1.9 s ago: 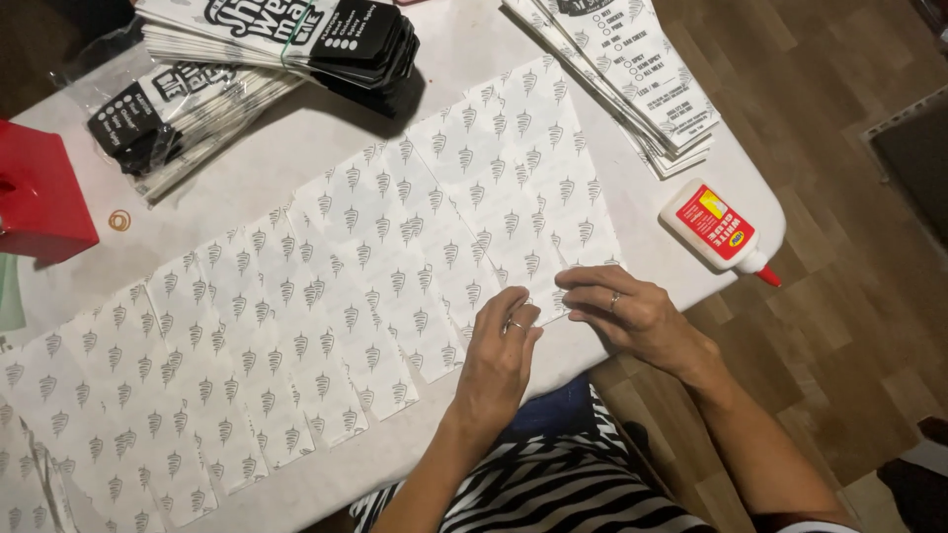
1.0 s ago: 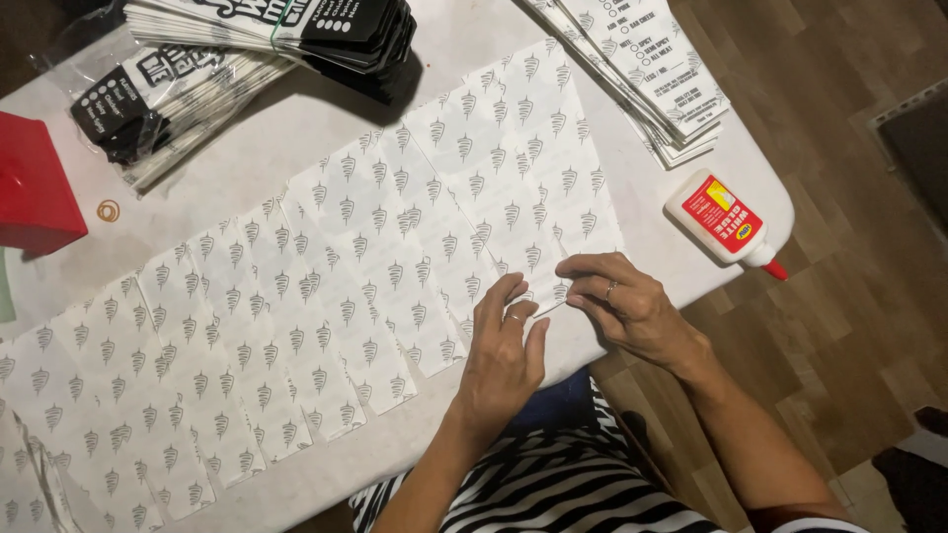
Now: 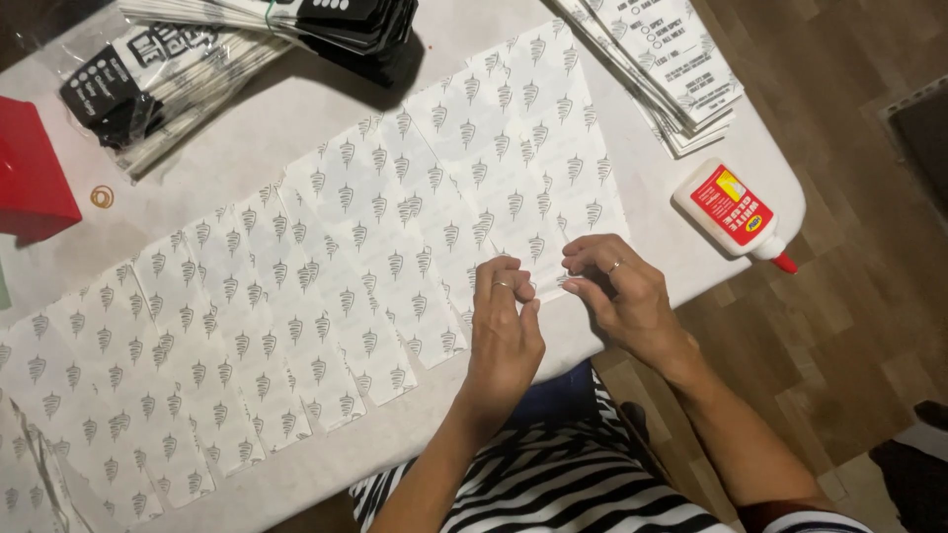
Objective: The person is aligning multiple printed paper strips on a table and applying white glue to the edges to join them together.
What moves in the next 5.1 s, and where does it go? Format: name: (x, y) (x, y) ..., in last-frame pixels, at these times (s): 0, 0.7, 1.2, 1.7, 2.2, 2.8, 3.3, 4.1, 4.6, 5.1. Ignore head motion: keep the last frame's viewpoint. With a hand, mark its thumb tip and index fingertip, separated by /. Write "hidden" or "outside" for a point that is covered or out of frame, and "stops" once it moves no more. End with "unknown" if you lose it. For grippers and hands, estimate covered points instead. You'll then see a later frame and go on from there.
left hand: (529, 299)/(530, 303) (534, 297)/(532, 286) (542, 290)/(538, 286) (532, 305)/(536, 293) (491, 338)/(484, 331) (482, 325)/(481, 335) (479, 327)/(472, 332) (479, 330)/(479, 318) (432, 372)/(433, 348) (437, 369)/(429, 361)
right hand: (564, 278)/(573, 273) (551, 283)/(569, 272) (570, 275)/(572, 273) (571, 274)/(569, 275) (506, 326)/(501, 322) (506, 311)/(511, 312) (493, 315)/(503, 301) (491, 316)/(499, 299) (471, 347)/(461, 334) (448, 359)/(442, 356)

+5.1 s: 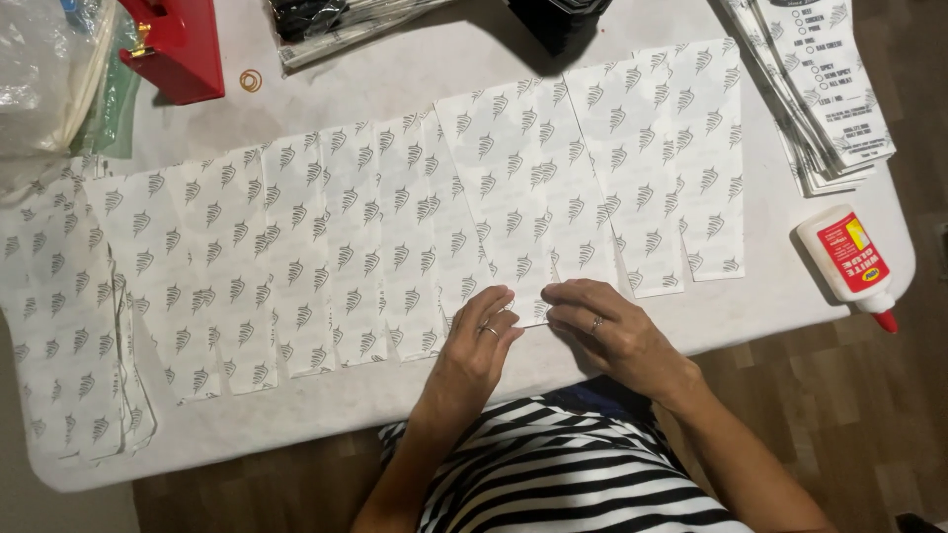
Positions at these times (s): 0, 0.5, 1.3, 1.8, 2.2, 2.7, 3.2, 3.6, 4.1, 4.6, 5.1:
left hand: (522, 330)/(514, 321) (519, 321)/(512, 325) (504, 317)/(506, 317) (512, 313)/(513, 307) (493, 337)/(490, 325) (462, 347)/(457, 341) (458, 333)/(452, 343) (452, 337)/(445, 334) (468, 326)/(450, 318) (408, 357)/(400, 346) (406, 358)/(400, 353)
right hand: (549, 319)/(546, 315) (545, 311)/(549, 315) (543, 309)/(547, 308) (536, 306)/(546, 299) (537, 312)/(532, 311) (488, 337)/(487, 335) (485, 327)/(495, 331) (475, 329)/(488, 321) (482, 329)/(490, 325) (430, 352)/(423, 344) (433, 354)/(426, 349)

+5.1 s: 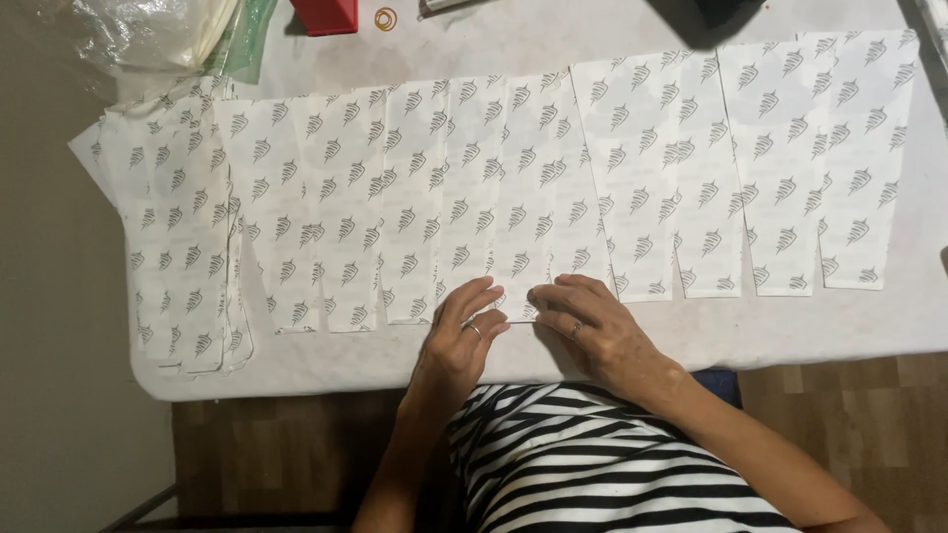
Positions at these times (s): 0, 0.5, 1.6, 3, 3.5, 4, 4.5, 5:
left hand: (506, 324)/(500, 318) (506, 311)/(498, 320) (502, 306)/(497, 295) (446, 315)/(439, 313) (443, 306)/(435, 308) (445, 302)/(434, 292) (442, 303)/(429, 292) (415, 320)/(419, 316)
right hand: (539, 324)/(535, 318) (533, 311)/(540, 313) (523, 309)/(536, 301) (473, 310)/(471, 308) (470, 307)/(478, 304) (475, 302)/(473, 300) (454, 305)/(468, 295) (475, 310)/(463, 300)

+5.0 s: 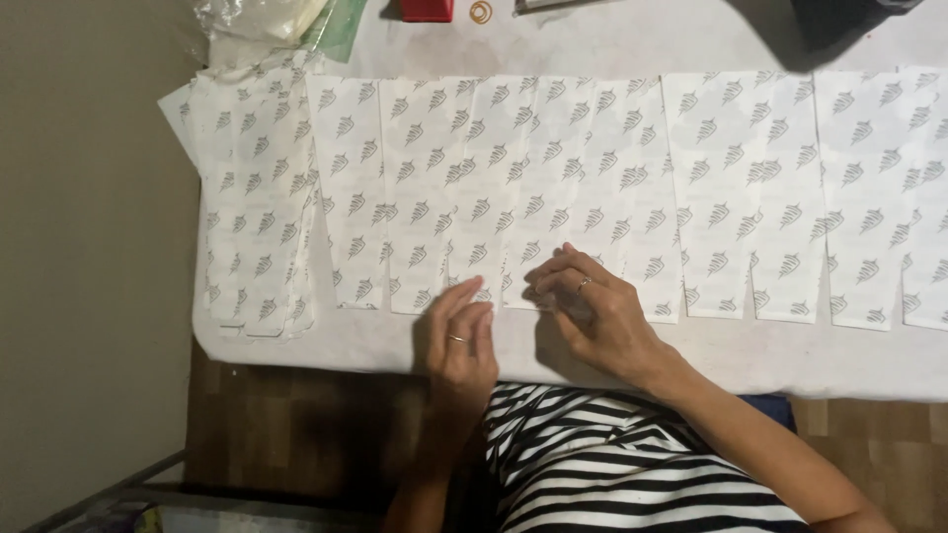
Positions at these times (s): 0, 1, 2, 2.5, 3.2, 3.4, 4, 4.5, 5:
left hand: (491, 309)/(494, 307) (457, 306)/(453, 303) (451, 296)/(443, 293) (458, 294)/(448, 289) (398, 317)/(387, 303) (400, 311)/(394, 301) (398, 303)/(393, 303) (403, 298)/(388, 300) (388, 293)/(378, 287)
right hand: (542, 307)/(534, 296) (488, 308)/(487, 305) (480, 298)/(491, 295) (486, 304)/(492, 296) (439, 317)/(448, 312) (429, 315)/(428, 306) (428, 303)/(432, 309) (426, 299)/(438, 304) (430, 303)/(434, 300)

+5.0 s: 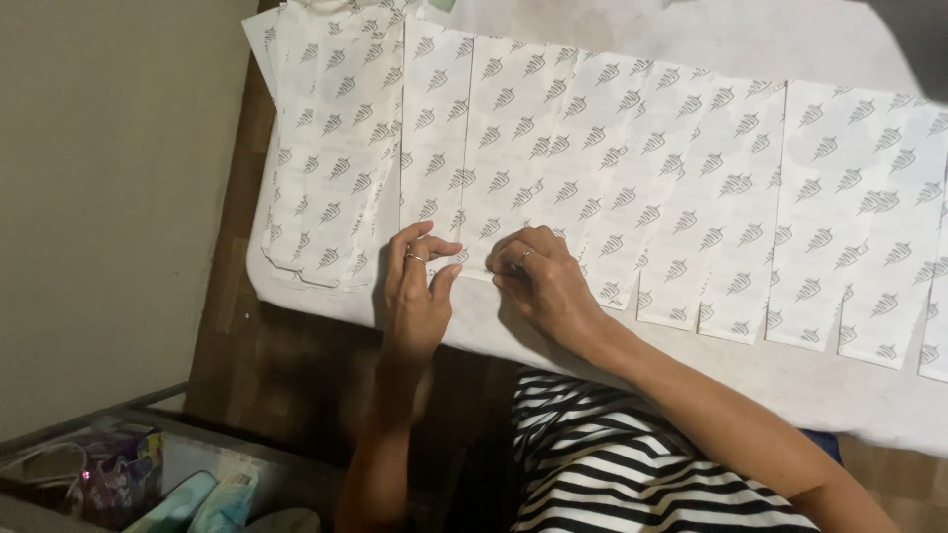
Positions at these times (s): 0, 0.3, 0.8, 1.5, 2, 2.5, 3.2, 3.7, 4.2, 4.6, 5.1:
left hand: (457, 262)/(449, 254) (475, 267)/(450, 254) (461, 265)/(452, 256) (401, 269)/(400, 266) (403, 257)/(396, 263) (407, 262)/(385, 256) (399, 255)/(386, 250) (406, 251)/(392, 243) (416, 262)/(392, 251) (627, 378)/(632, 359) (576, 365)/(590, 363)
right hand: (494, 279)/(500, 277) (493, 280)/(500, 276) (492, 280)/(501, 272) (440, 269)/(434, 273) (436, 261)/(441, 269) (424, 262)/(434, 254) (433, 264)/(441, 258) (451, 250)/(441, 254) (536, 314)/(531, 312) (684, 391)/(710, 367) (824, 415)/(841, 409)

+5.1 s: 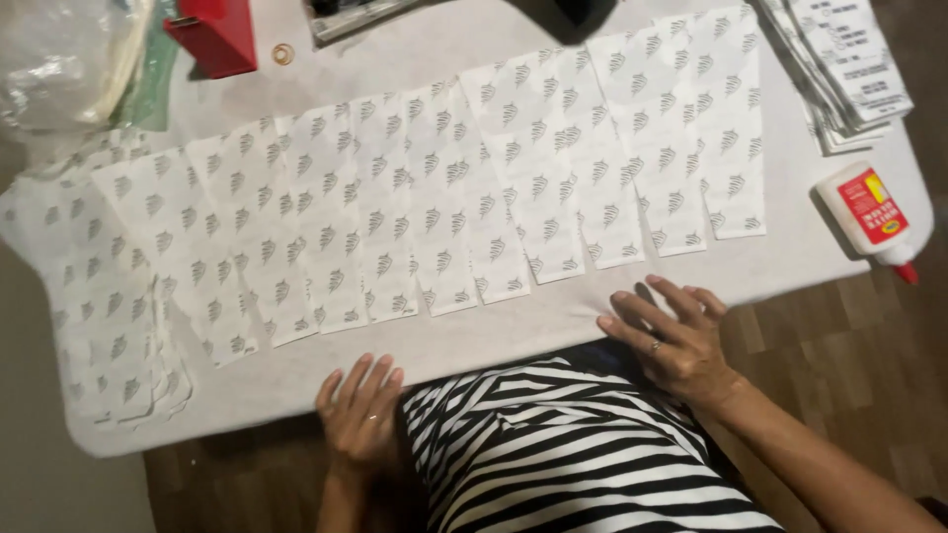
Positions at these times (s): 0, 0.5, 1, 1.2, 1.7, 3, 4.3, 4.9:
batch of white printed paper strips: (452, 195) (452, 195) (460, 189) (449, 185) (431, 199) (390, 218) (480, 260) (489, 251)
left hand: (399, 381)/(402, 375) (294, 352)/(299, 363) (228, 255)/(202, 268) (236, 232)/(154, 252) (356, 214)/(281, 211) (343, 235)/(388, 190) (428, 292)/(377, 240) (436, 275)/(395, 235)
right hand: (620, 323)/(609, 317) (750, 211)/(757, 245) (706, 142)/(742, 130) (670, 145)/(714, 134) (519, 211)/(535, 169) (490, 220)/(487, 226) (619, 212)/(596, 179) (621, 210)/(608, 199)

